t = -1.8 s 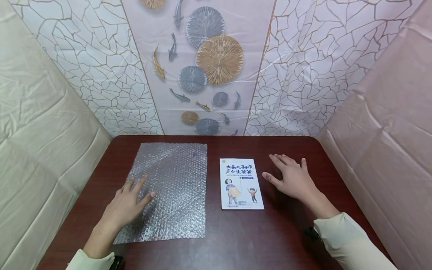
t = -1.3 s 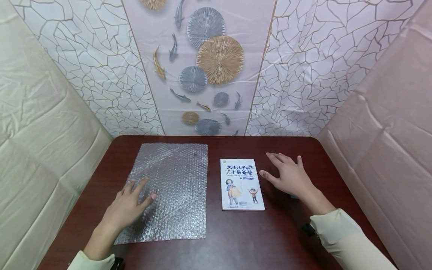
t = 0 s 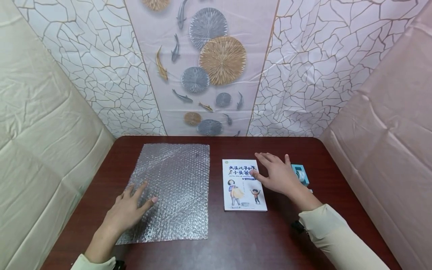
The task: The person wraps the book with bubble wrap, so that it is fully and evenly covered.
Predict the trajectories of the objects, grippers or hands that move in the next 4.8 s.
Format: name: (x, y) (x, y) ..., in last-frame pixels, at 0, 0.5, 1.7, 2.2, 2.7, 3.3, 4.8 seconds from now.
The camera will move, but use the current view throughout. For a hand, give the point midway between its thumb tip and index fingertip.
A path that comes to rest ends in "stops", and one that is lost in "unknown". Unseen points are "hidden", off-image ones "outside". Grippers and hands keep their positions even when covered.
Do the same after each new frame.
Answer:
left hand: (156, 189) (156, 189) (154, 193) (154, 193) (155, 196) stops

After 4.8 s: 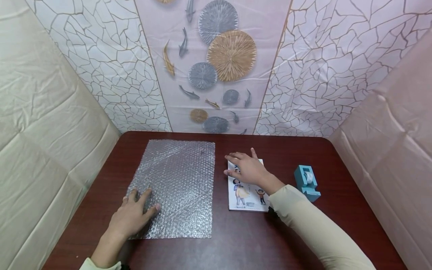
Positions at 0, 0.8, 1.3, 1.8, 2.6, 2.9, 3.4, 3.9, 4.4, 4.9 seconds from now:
left hand: (160, 196) (158, 197) (155, 198) (154, 200) (153, 201) (153, 201) (153, 202) (153, 207) (150, 210) (149, 206)

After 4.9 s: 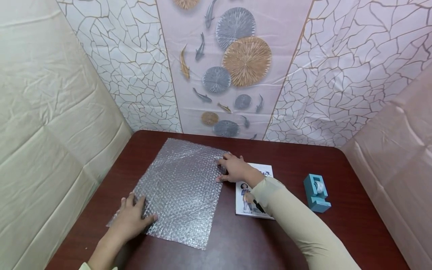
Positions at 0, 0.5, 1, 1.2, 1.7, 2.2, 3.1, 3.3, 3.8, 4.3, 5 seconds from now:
left hand: (157, 204) (154, 201) (154, 200) (153, 200) (153, 199) (151, 199) (147, 198) (146, 198) (144, 197) stops
right hand: (220, 171) (220, 172) (219, 173) (219, 173) (219, 175) (219, 176) (218, 178) (218, 178) (218, 180) stops

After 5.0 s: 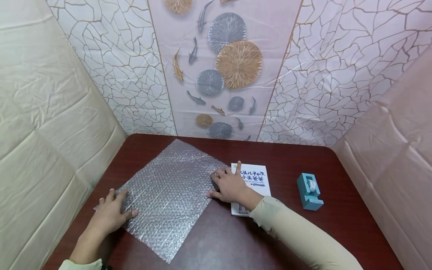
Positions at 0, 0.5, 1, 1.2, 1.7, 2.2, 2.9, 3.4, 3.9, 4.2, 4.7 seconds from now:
left hand: (137, 199) (137, 198) (139, 191) (144, 187) (157, 181) (167, 177) (182, 176) (195, 175) (212, 180) (218, 182) (228, 186)
right hand: (213, 183) (213, 184) (217, 183) (222, 181) (238, 178) (257, 181) (270, 189) (270, 194) stops

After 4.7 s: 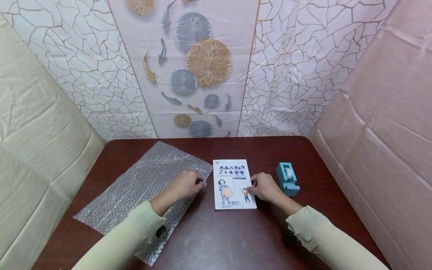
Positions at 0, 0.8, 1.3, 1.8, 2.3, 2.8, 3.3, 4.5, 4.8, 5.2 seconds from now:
left hand: (209, 182) (216, 183) (219, 184) (221, 181) (224, 180) (225, 178) (226, 175) (219, 174) (218, 175) (214, 176)
right hand: (252, 185) (252, 185) (252, 186) (252, 186) (253, 186) (253, 185) (253, 178) (253, 170) (252, 171) (249, 171)

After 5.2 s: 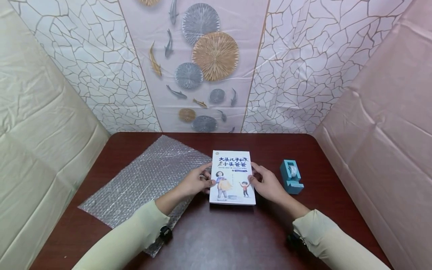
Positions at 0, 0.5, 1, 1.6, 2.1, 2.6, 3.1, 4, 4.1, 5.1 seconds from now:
white illustrated children's book: (232, 176) (227, 176) (221, 177) (214, 177) (210, 178) (204, 176) (198, 177) (190, 177) (189, 177) (181, 177)
left hand: (218, 172) (212, 172) (207, 172) (201, 173) (196, 173) (190, 173) (184, 174) (177, 174) (176, 174) (168, 174)
right hand: (253, 169) (248, 169) (242, 170) (236, 170) (231, 171) (225, 170) (219, 170) (213, 170) (211, 170) (204, 171)

